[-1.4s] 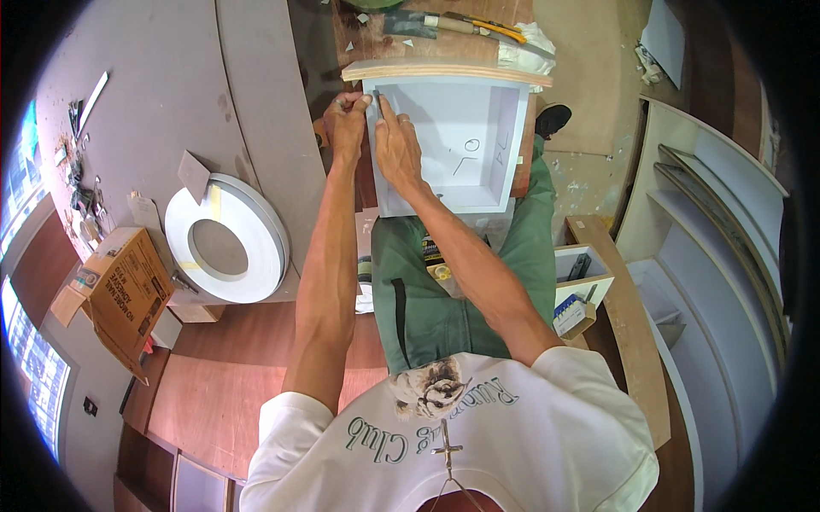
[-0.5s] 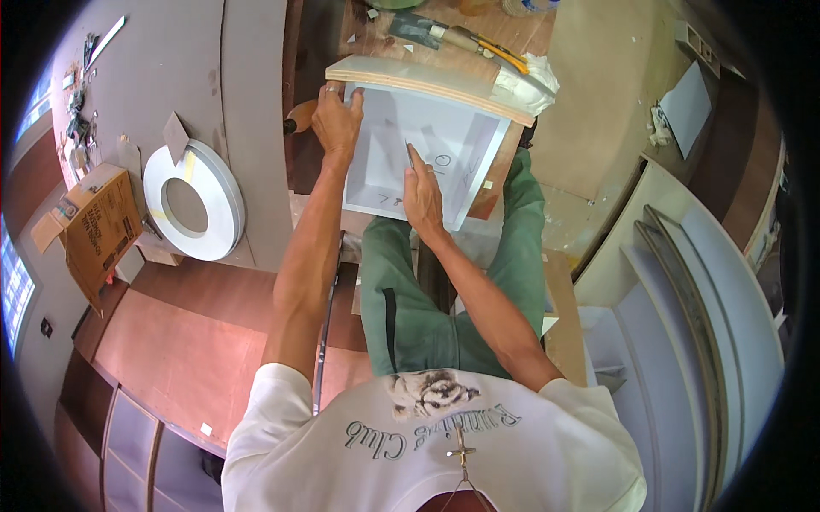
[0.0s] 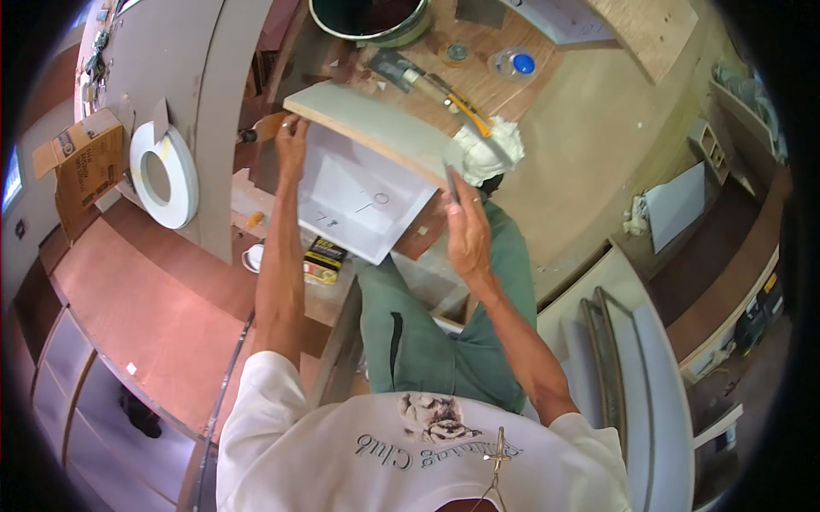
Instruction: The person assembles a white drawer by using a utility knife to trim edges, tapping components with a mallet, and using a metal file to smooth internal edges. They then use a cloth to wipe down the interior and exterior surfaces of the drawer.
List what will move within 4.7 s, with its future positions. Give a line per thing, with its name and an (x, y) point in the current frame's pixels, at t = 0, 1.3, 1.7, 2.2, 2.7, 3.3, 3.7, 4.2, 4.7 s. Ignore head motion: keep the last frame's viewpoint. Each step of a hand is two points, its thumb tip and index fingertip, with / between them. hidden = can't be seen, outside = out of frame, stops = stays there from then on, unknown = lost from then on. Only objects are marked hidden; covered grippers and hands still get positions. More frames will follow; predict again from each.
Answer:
white drawer with plywood front: (365, 177) (372, 177) (378, 186) (404, 220) (396, 195) (393, 190) (371, 196) stops
yellow utility knife: (465, 110) (465, 110) (465, 110) (465, 110) (465, 110) (457, 98) (463, 115) (324, 160) (324, 148)
flat metal blade with taped grip: (452, 183) (422, 120) stops
left hand: (304, 114)/(307, 114) (347, 226)/(332, 233) (354, 236)/(338, 231) (323, 223)/(311, 206) (316, 181)/(309, 161) (315, 178)/(308, 159) (342, 190)/(331, 175) (335, 163)/(341, 151) (332, 150)/(330, 142)
right hand: (453, 200)/(452, 171) (376, 138)/(382, 100) (398, 156)/(397, 128) (439, 253)/(458, 237) (427, 244)/(452, 232) (475, 114)/(483, 99) (475, 136)/(486, 122) (387, 179)/(380, 151) (486, 134)/(489, 120)

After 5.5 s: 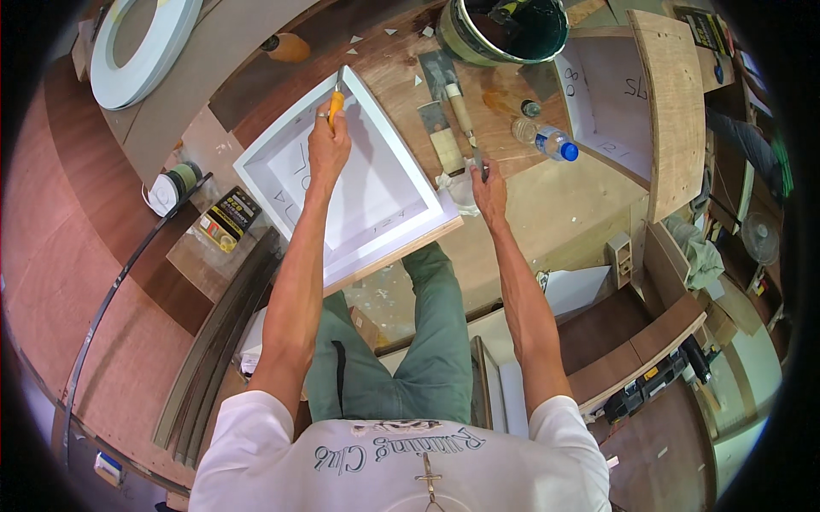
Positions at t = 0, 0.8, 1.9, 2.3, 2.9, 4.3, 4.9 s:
metal file with wooden handle: (471, 138) (469, 136) (469, 137) (468, 138) (456, 109) (379, 73) (384, 78)
right hand: (473, 166)/(482, 162) (471, 166)/(477, 164) (466, 167)/(472, 166) (465, 167)/(470, 166) (470, 146)/(470, 143) (407, 94)/(413, 94) (417, 94)/(423, 91)

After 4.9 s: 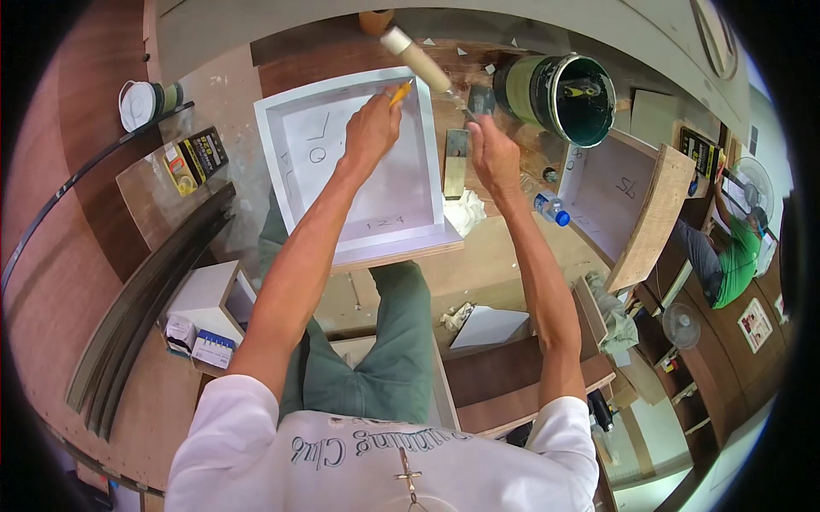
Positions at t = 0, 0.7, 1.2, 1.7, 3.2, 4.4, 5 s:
yellow utility knife: (400, 93) (400, 91) (399, 92) (396, 90) (398, 90) (393, 88) (396, 77)
metal file with wooden handle: (452, 95) (484, 96) (483, 98) (471, 88) (470, 100) (439, 90) (488, 177)
left hand: (397, 105)/(392, 91) (397, 103)/(392, 89) (397, 103)/(392, 88) (394, 104)/(389, 89) (396, 103)/(391, 86) (394, 100)/(390, 83) (391, 85)/(382, 74)
right hand: (475, 123)/(477, 122) (490, 123)/(489, 118) (495, 130)/(496, 135) (488, 125)/(491, 127) (484, 134)/(486, 139) (464, 123)/(470, 128) (481, 202)/(482, 205)

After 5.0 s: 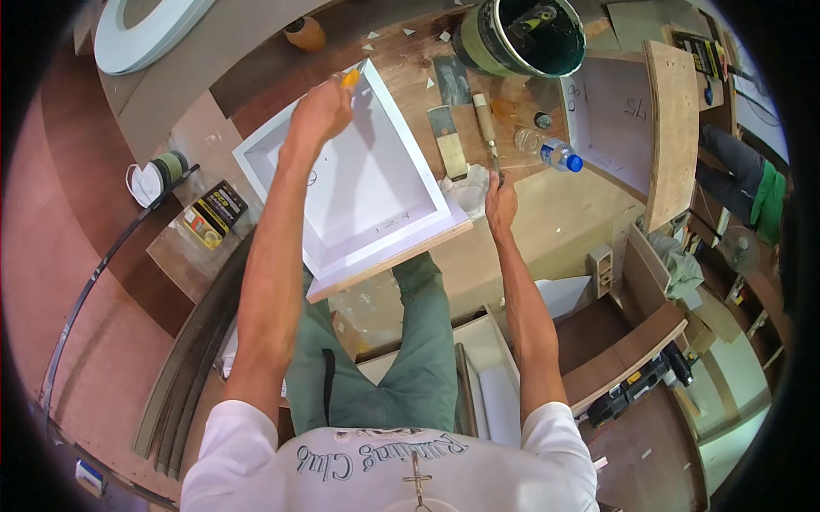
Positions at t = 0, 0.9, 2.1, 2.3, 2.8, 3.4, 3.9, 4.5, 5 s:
yellow utility knife: (350, 81) (427, 68) (401, 137) (376, 128) (365, 120) stops
metal file with wooden handle: (492, 146) (473, 154) stops
left hand: (346, 89)/(337, 82) (393, 97)/(401, 67) (359, 66)/(353, 62) (350, 65)/(348, 65) (356, 67)/(355, 68) (348, 70)/(344, 70) (302, 91)/(297, 93) (317, 89)/(316, 91) (336, 78)/(336, 76)
right hand: (493, 173)/(496, 176) (426, 70)/(390, 71) (393, 140)/(383, 145) (370, 133)/(363, 139) (355, 122)/(352, 129) (347, 115)/(350, 125) (342, 114)/(353, 125) (347, 109)/(359, 119) (354, 115)/(370, 123)

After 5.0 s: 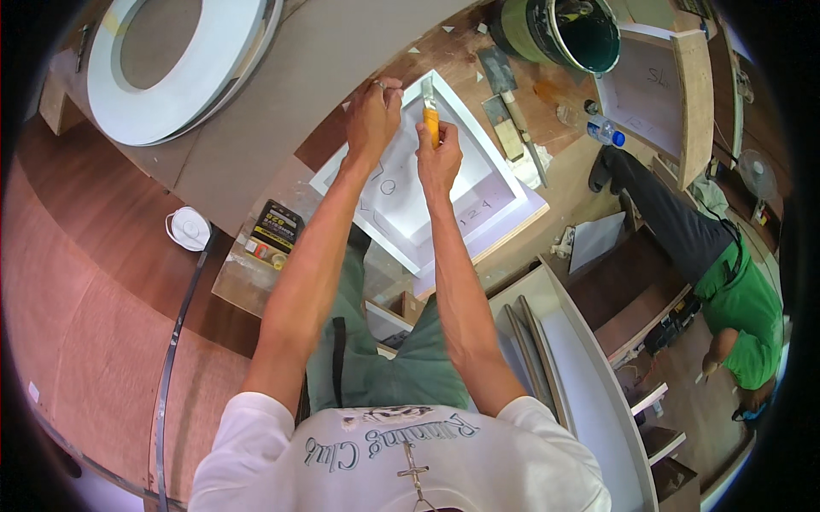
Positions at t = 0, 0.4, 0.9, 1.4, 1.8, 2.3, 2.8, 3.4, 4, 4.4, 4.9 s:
yellow utility knife: (430, 123) (457, 156) (474, 183) (486, 181) (431, 142) (417, 130) (422, 126) (424, 127) (411, 155) (410, 148) (503, 152)
left hand: (399, 93)/(395, 89) (441, 103)/(426, 90) (428, 94)/(428, 98) (423, 102)/(409, 87) (393, 110)/(396, 94) (358, 124)/(363, 111) (368, 119)/(369, 107) (420, 74)/(420, 68) (421, 73)/(419, 74) (430, 81)/(428, 81) (430, 96)/(431, 90)
right hand: (424, 125)/(437, 129) (445, 155)/(451, 160) (470, 187)/(473, 189) (478, 183)/(478, 183) (423, 147)/(432, 147) (407, 132)/(417, 134) (414, 128)/(426, 130) (420, 132)/(431, 129) (404, 164)/(415, 160) (403, 150)/(411, 147) (501, 160)/(496, 151)

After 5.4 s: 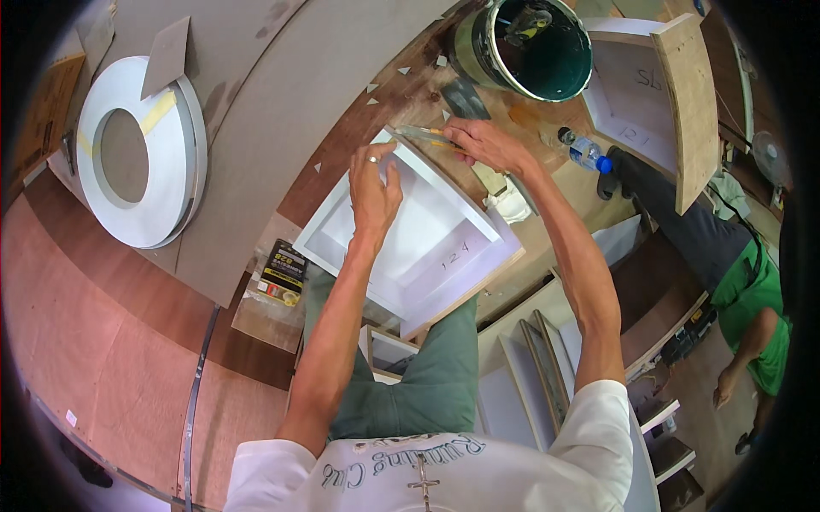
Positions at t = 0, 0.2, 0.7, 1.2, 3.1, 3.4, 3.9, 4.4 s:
yellow utility knife: (442, 134) (441, 141) (439, 138) (434, 137) (437, 156) (436, 148) (431, 135) (445, 150)
right hand: (446, 131)/(450, 146) (445, 132)/(450, 148) (444, 135)/(447, 146) (442, 137)/(443, 136) (440, 144)/(435, 149) (444, 135)/(439, 139) (438, 134)/(438, 142) (434, 139)/(437, 156)

